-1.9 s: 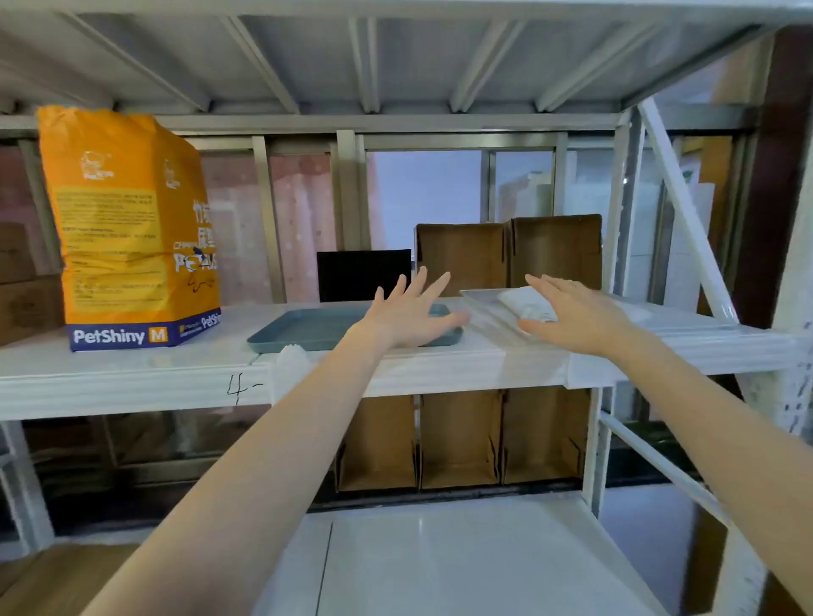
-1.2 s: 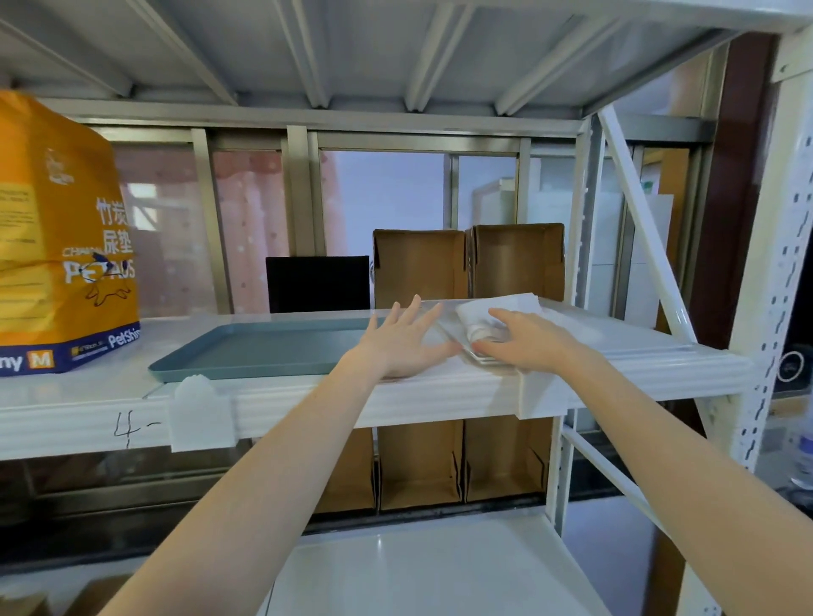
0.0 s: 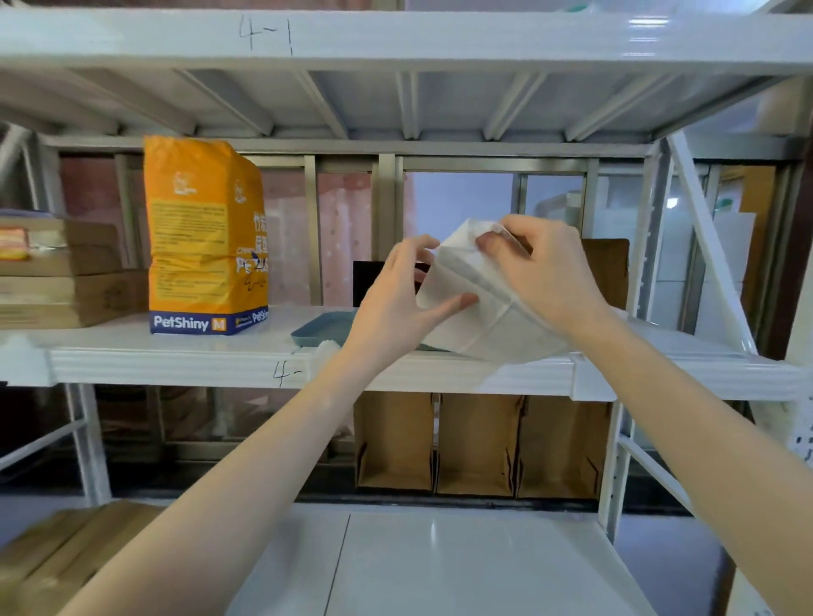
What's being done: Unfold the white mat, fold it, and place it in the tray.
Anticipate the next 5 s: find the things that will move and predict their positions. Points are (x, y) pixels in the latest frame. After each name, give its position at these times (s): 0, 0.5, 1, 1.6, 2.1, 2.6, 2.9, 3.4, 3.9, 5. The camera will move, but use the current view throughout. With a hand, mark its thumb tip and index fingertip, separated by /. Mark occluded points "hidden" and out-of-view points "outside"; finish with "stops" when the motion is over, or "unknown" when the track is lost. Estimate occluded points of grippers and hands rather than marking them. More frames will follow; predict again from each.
white and gray mat: (483, 302) (345, 431) (303, 514) (320, 522) (324, 495) (297, 552) (290, 548) (371, 594) (403, 570) (316, 601)
left hand: (475, 294)/(441, 247) (325, 349)/(324, 334) (288, 389)/(300, 399) (319, 409)/(330, 406) (310, 382)/(311, 383) (301, 366)/(298, 366) (304, 358)/(297, 361) (324, 397)/(329, 330) (361, 432)/(334, 433) (295, 407)/(294, 409)
right hand: (480, 230)/(488, 252) (373, 302)/(397, 338) (317, 371)/(316, 356) (333, 407)/(316, 398) (340, 376)/(334, 377) (351, 429)/(357, 406) (337, 443)/(339, 406) (349, 403)/(343, 401) (385, 420)/(397, 424) (258, 482)/(268, 502)

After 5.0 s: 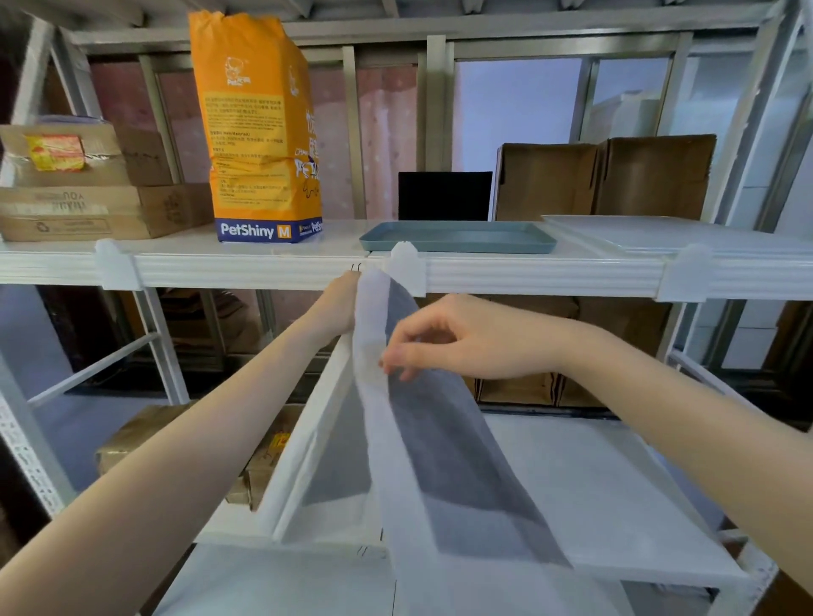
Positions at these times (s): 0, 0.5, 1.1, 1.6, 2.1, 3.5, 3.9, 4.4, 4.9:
white and gray mat: (426, 464) (419, 454) (411, 442) (467, 452) (474, 440) (473, 438) (451, 470) (431, 400) (432, 397)
right hand: (383, 354)/(387, 376) (434, 344)/(429, 298) (434, 355)/(439, 355) (440, 360)/(467, 360) (459, 358)/(487, 356) (452, 359)/(460, 351) (454, 298)/(462, 336) (452, 356)/(449, 351) (461, 354)/(460, 349)

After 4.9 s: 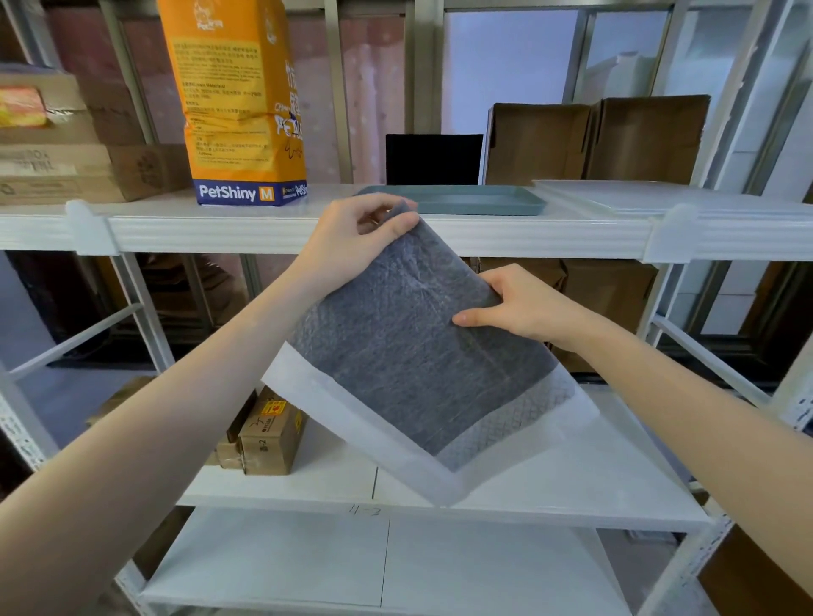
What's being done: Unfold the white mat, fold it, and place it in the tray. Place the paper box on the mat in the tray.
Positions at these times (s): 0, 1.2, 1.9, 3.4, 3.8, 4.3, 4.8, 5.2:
white and gray mat: (419, 356) (483, 217) (483, 157) (445, 214) (444, 211) (434, 190) stops
left hand: (415, 216)/(419, 205) (423, 109)/(400, 132) (415, 58)/(423, 42) (406, 196)/(411, 187) (403, 180)/(407, 175) (409, 181)/(393, 126) (317, 284)/(281, 220) (232, 359)/(197, 300)
right hand: (448, 313)/(447, 309) (588, 160)/(574, 143) (561, 53)/(545, 56) (475, 196)/(467, 192) (477, 191)/(477, 180) (470, 176)/(471, 122) (365, 280)/(352, 211) (272, 368)/(253, 308)

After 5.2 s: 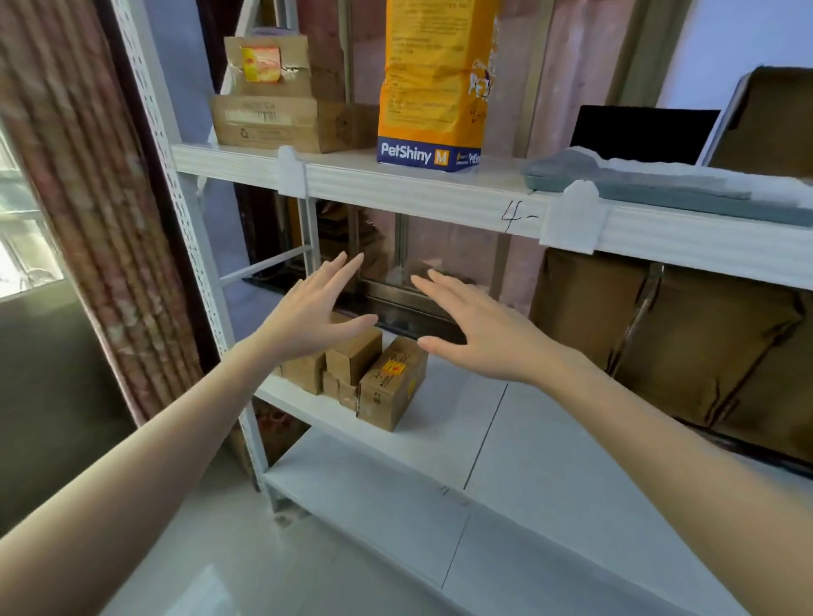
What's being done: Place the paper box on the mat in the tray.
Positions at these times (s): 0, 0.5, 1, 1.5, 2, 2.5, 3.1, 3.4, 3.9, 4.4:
plain brown paper box: (354, 354) (354, 354) (354, 354) (363, 334) (401, 317) (490, 298) (724, 111) (743, 84) (679, 121) (670, 147)
left hand: (378, 314)/(361, 250) (336, 344)/(325, 303) (358, 359)/(340, 326) (360, 347)/(351, 310) (382, 322)/(396, 273) (459, 298)/(491, 235) (633, 123)/(621, 62) (630, 121)/(627, 71) (632, 123)/(643, 49) (635, 134)/(651, 95)
right hand: (415, 335)/(410, 270) (358, 347)/(366, 309) (362, 355)/(371, 325) (370, 341)/(380, 311) (405, 324)/(411, 268) (503, 312)/(500, 249) (743, 128)/(785, 37) (756, 96)/(802, 16) (692, 116)/(709, 70) (695, 122)/(698, 106)

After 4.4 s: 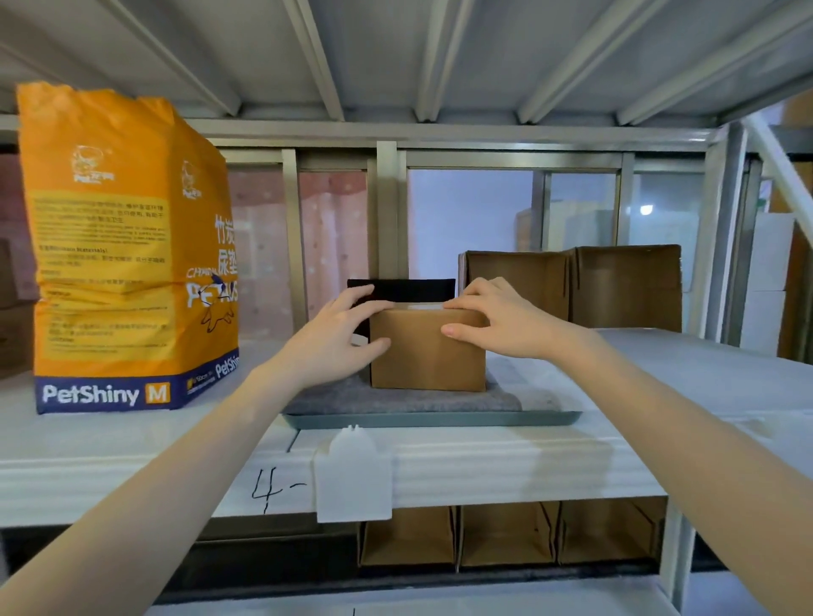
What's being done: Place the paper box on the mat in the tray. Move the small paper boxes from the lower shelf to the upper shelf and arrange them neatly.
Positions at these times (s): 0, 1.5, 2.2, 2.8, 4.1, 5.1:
plain brown paper box: (428, 347) (421, 420) hidden hidden hidden hidden
left hand: (393, 336)/(395, 296) (160, 591)/(165, 487) outside outside outside/(448, 598) outside
right hand: (441, 324)/(438, 303) outside/(228, 519) outside outside outside/(523, 605) outside

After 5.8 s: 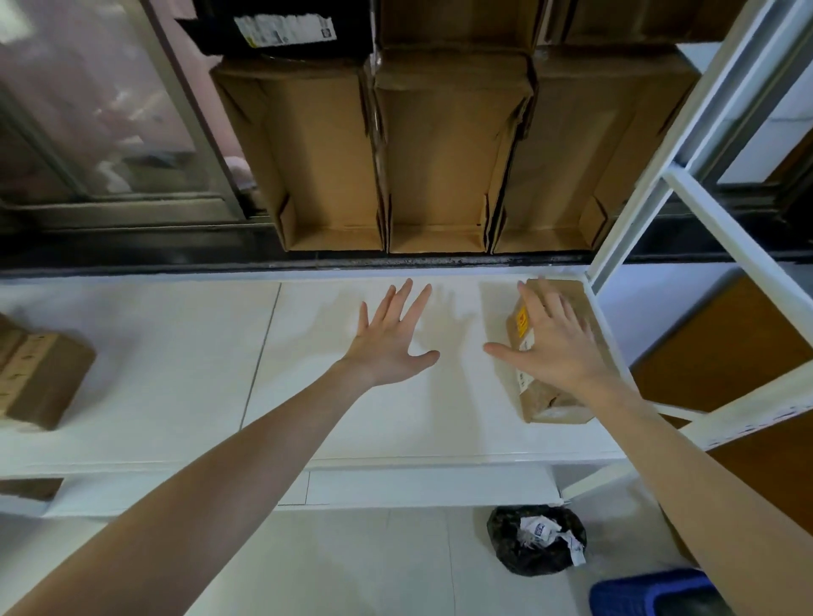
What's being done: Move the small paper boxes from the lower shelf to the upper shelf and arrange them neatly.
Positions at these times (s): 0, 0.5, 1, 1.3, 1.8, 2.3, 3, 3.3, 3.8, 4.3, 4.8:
pair of small numbered paper boxes: (41, 378) (41, 378) (41, 378) (41, 378) (61, 371) (110, 384) (270, 357) (398, 357) (475, 354) (481, 368) (490, 373)
left hand: (438, 349)/(428, 282) (205, 344)/(169, 271) outside (9, 413)/outside (41, 389)/outside (83, 420)/(46, 355) (263, 401)/(217, 318) (410, 398)/(365, 315) (509, 384)/(450, 316) (527, 385)/(462, 338) (513, 388)/(455, 346)
right hand: (484, 342)/(522, 278) (235, 345)/(261, 259) (2, 417)/(24, 330) outside/(16, 356) (0, 421)/(39, 351) (41, 427)/(78, 360) (253, 396)/(280, 324) (409, 387)/(431, 320) (515, 383)/(534, 331) (525, 402)/(535, 352) (524, 406)/(534, 356)

